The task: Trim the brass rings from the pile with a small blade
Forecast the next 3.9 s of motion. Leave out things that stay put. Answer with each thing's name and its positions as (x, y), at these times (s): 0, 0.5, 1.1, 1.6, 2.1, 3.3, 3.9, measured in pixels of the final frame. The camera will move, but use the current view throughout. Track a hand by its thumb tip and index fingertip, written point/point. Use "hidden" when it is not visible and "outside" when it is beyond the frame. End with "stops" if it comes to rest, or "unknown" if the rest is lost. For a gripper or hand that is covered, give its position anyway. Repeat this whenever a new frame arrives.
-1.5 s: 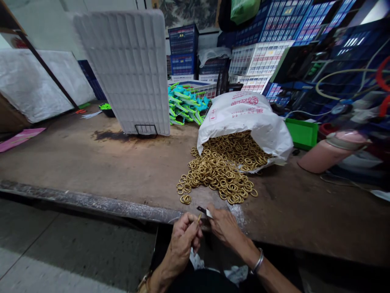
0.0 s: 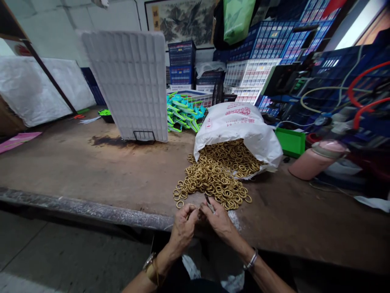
small blade with white-wrapped handle: (209, 203) (210, 212) (210, 204) (209, 205) (206, 212) (202, 221) (190, 205)
small bunch of brass rings: (199, 216) (202, 216) (201, 215) (192, 223) (193, 225) (195, 221) (180, 238)
left hand: (200, 208)/(199, 215) (201, 210)/(201, 219) (200, 213)/(201, 220) (192, 208)/(194, 216) (195, 212)/(195, 218) (194, 214)/(193, 222) (182, 222)/(184, 230)
right hand: (202, 205)/(203, 210) (207, 211)/(206, 217) (209, 209)/(208, 215) (199, 209)/(201, 215) (201, 211)/(199, 215) (207, 228)/(199, 225) (196, 209)/(193, 208)

